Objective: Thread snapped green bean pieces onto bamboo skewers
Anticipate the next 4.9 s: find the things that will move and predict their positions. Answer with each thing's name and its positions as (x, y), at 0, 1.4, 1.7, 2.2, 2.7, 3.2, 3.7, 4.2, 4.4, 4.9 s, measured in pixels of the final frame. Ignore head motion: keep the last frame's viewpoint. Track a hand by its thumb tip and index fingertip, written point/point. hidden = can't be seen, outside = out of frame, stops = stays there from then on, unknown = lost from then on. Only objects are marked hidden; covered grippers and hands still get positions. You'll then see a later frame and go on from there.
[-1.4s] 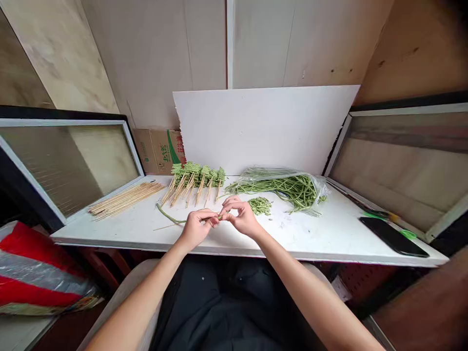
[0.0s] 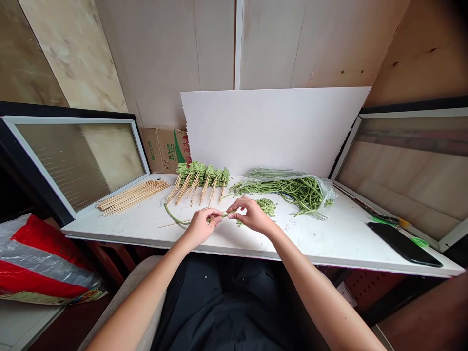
long green bean: (186, 225) (188, 228) (190, 228) (190, 227) (192, 223) (189, 222) (193, 226) (195, 226) (201, 220) (196, 223)
left hand: (223, 217)/(223, 216) (223, 216)/(227, 211) (224, 219)/(225, 210) (225, 219)/(221, 217) (225, 220)/(223, 219) (225, 217)/(222, 217) (226, 220)/(229, 214) (228, 220)/(223, 206) (223, 216)/(223, 214) (225, 216)/(226, 217)
right hand: (226, 215)/(227, 213) (239, 213)/(241, 217) (240, 204)/(242, 214) (227, 214)/(226, 213) (223, 214)/(223, 217) (238, 200)/(238, 201) (237, 219)/(238, 215) (224, 220)/(224, 218) (228, 211)/(229, 211) (229, 212)/(226, 214)

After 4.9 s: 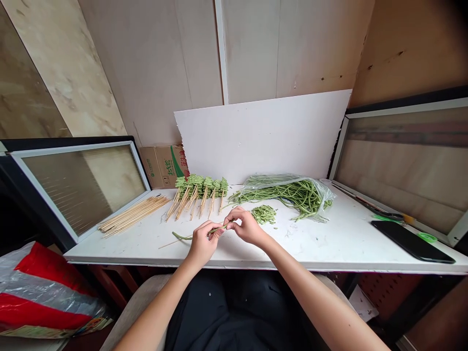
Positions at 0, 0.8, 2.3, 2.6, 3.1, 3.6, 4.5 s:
right hand: (226, 223)/(223, 226) (242, 203)/(242, 206) (221, 228)/(223, 227) (222, 227)/(224, 227) (235, 223)/(237, 223) (228, 218)/(227, 224) (221, 226)/(220, 227)

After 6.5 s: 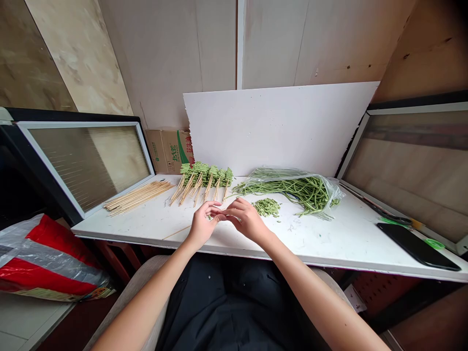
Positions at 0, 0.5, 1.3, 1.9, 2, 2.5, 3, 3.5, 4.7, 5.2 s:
long green bean: (211, 216) (208, 216) (210, 217) (211, 218) (210, 218) (211, 214) (212, 215) (218, 215) stops
bamboo skewer: (183, 230) (199, 222) stops
left hand: (225, 213)/(221, 206) (221, 212)/(224, 209) (225, 215)/(226, 215) (224, 215)/(224, 216) (225, 214)/(224, 214) (223, 211)/(224, 209) stops
right hand: (225, 216)/(219, 215) (226, 212)/(225, 207) (231, 210)/(224, 214) (226, 212)/(227, 214) (228, 208)/(229, 209) (241, 208)/(244, 210) (231, 217)/(230, 208) (225, 218)/(224, 215) (229, 212)/(229, 216) (228, 210)/(229, 213)

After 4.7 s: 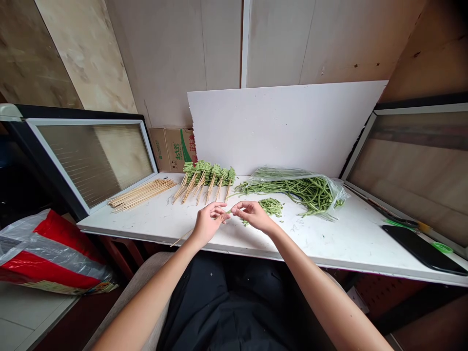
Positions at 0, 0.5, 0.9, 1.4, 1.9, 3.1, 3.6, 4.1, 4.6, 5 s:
left hand: (231, 214)/(227, 206) (230, 213)/(225, 206) (230, 213)/(225, 207) (231, 215)/(226, 208) (231, 217)/(225, 207) (224, 216)/(226, 217) (229, 216)/(226, 219) (224, 211)/(226, 209) (227, 216)/(228, 206) (227, 213)/(226, 212)
right hand: (232, 210)/(232, 214) (231, 209)/(232, 212) (252, 196)/(252, 198) (266, 201)/(270, 209) (234, 220)/(228, 212) (231, 213)/(227, 216) (231, 209)/(231, 212) (245, 205)/(247, 209) (235, 207)/(233, 210) (233, 208)/(232, 207)

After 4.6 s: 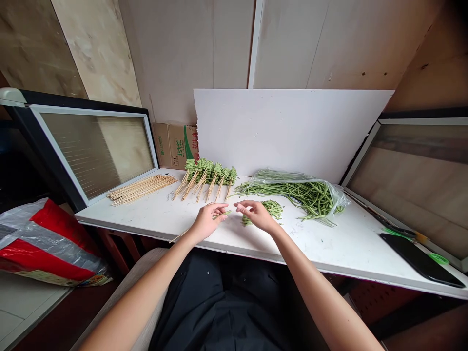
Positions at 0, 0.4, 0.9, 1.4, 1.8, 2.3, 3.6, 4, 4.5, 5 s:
long green bean: (223, 211) (225, 210) (226, 215) (216, 213) (222, 210) (223, 209) (224, 215) (221, 214) (215, 213) (214, 211)
left hand: (228, 215)/(229, 205) (227, 213)/(227, 211) (224, 212)/(229, 217) (226, 211)/(228, 209) (222, 211)/(230, 206) (227, 212)/(229, 207) (226, 215)/(229, 216) (226, 215)/(229, 216) (223, 215)/(225, 205) (222, 209)/(223, 207)
right hand: (236, 206)/(234, 210) (234, 207)/(233, 207) (228, 213)/(230, 215) (247, 205)/(250, 207) (248, 200)/(246, 207) (233, 208)/(232, 208) (231, 211)/(229, 215) (232, 211)/(233, 213) (242, 209)/(246, 212) (242, 209)/(243, 209)

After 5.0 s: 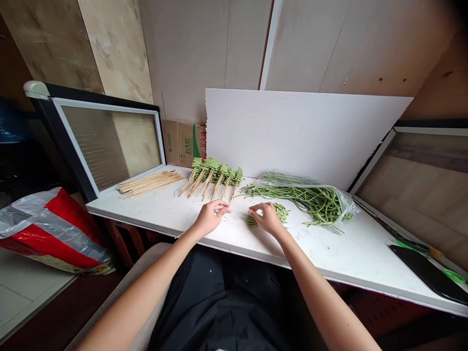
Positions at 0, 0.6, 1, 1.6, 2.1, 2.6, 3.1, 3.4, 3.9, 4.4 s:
long green bean: (219, 210) (227, 208) (215, 212) (221, 202) (235, 194) stops
bamboo skewer: (205, 218) (208, 217) (207, 217) (223, 201) (232, 196) stops
left hand: (228, 208)/(229, 207) (232, 209)/(231, 196) (197, 226)/(196, 221) (198, 211)/(202, 210) (203, 205)/(208, 202) (205, 205)/(209, 203) (206, 203)/(209, 202) (206, 205)/(210, 202) (204, 203)/(208, 202) (199, 202)/(207, 199)
right hand: (247, 209)/(248, 210) (233, 211)/(234, 210) (257, 196)/(256, 197) (263, 193)/(261, 195) (270, 191)/(264, 190) (267, 192)/(261, 193) (266, 192)/(260, 192) (266, 192)/(260, 192) (265, 192)/(260, 193) (262, 194)/(259, 196)

